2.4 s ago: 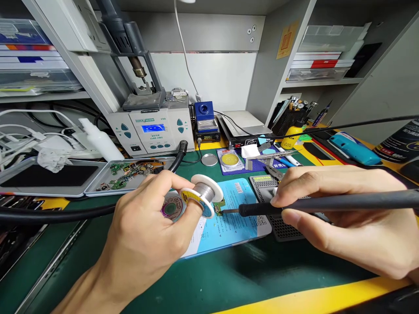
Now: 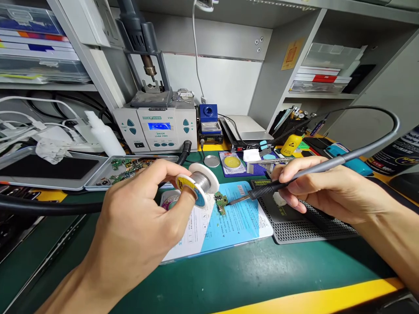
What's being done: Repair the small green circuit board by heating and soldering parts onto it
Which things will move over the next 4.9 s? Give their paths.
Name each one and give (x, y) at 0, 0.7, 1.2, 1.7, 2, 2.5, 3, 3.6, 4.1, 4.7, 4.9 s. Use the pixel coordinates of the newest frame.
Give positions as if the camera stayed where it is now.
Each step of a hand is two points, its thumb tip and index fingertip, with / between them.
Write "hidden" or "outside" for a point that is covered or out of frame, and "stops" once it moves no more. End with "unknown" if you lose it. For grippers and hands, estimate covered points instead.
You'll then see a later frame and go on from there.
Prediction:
white spool of solder wire: (198, 184) (198, 185) (207, 191) (208, 189) (206, 188) (207, 187) (208, 187) (209, 187) (215, 188) stops
grey soldering iron with black grip: (291, 178) (295, 172) (304, 171) (300, 172) (305, 168) (307, 171) (300, 176) (298, 173) (292, 182) (289, 192) (288, 194)
left hand: (187, 182)/(188, 181) (187, 180)/(191, 178) (201, 187)/(201, 184) (196, 185)/(197, 180) (196, 187)/(198, 181) (195, 183)/(197, 181) (196, 185)/(201, 182) (198, 186)/(203, 185) (195, 188)/(208, 186) (202, 185)/(209, 187) (200, 186)/(208, 186)
right hand: (289, 188)/(283, 179) (277, 182)/(273, 180) (282, 181)/(279, 178) (278, 180)/(278, 178) (278, 176)/(278, 176) (281, 179)/(281, 179) (281, 181)/(282, 181) (287, 175)/(289, 177) (276, 183)/(277, 188) (278, 192)/(274, 198) (279, 194)/(276, 201)

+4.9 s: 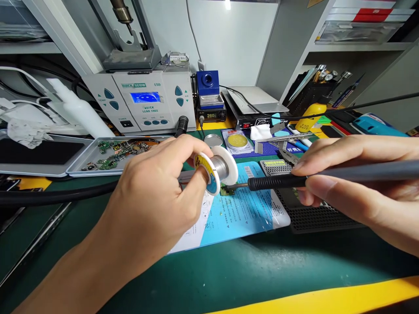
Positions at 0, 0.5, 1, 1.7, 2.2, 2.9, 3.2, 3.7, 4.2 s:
grey soldering iron with black grip: (324, 176) (325, 175) (326, 175) (329, 178) (329, 185) stops
right hand: (306, 176)/(304, 185) (295, 171)/(301, 184) (305, 175)/(303, 183) (305, 181)/(306, 187) (309, 183)/(306, 196) (305, 184)/(305, 198) (308, 183)/(306, 196) (312, 184)/(307, 198) (312, 185)/(306, 199)

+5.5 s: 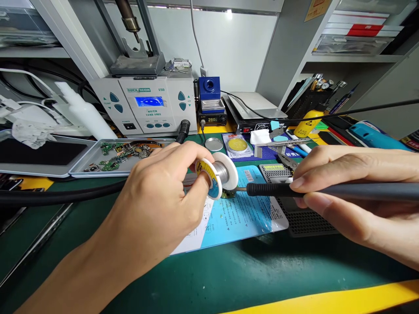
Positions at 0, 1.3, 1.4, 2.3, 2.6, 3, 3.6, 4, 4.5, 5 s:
right hand: (303, 190)/(299, 202) (304, 190)/(301, 201) (308, 191)/(305, 202) (309, 188)/(306, 199) (316, 190)/(308, 202) (311, 191)/(306, 208) (311, 192)/(305, 205) (312, 192)/(303, 207) (310, 193)/(302, 209) (310, 194)/(303, 211)

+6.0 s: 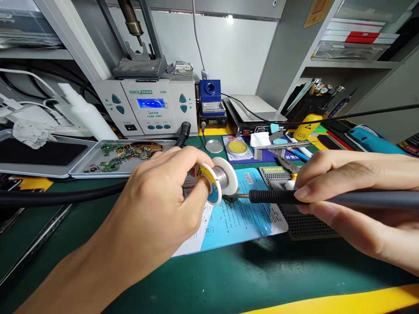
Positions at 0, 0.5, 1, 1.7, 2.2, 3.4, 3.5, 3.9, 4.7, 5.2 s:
grey soldering iron with black grip: (325, 198) (324, 199) (325, 200) (341, 204) (334, 201) (330, 202) (329, 202) (328, 202) (332, 202) (334, 204)
right hand: (311, 195)/(307, 213) (309, 195)/(308, 212) (307, 198)/(307, 213) (304, 199)/(307, 216) (306, 203)/(309, 219) (308, 198)/(305, 215) (304, 198)/(304, 216) (305, 197)/(305, 216) (307, 199)/(309, 219) (310, 199)/(310, 220)

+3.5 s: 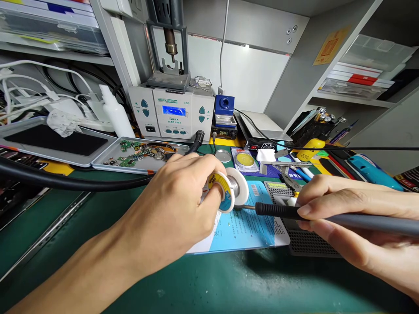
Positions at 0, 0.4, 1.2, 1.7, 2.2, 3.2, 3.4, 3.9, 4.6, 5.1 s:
grey soldering iron with black grip: (330, 217) (330, 217) (333, 217) (334, 219) (336, 203) (336, 190) stops
left hand: (212, 183)/(224, 187) (212, 183)/(224, 186) (212, 183)/(224, 188) (212, 182)/(224, 186) (212, 184)/(226, 187) (216, 184)/(229, 191) (216, 184)/(231, 191) (217, 188)/(234, 195) (219, 187)/(229, 193) (218, 187)/(231, 191)
right hand: (309, 212)/(309, 226) (309, 212)/(309, 227) (311, 213)/(313, 229) (314, 214)/(313, 230) (308, 199)/(311, 205) (300, 186)/(300, 192) (301, 188)/(302, 196) (298, 187)/(299, 194) (300, 188)/(302, 195) (298, 186)/(299, 192)

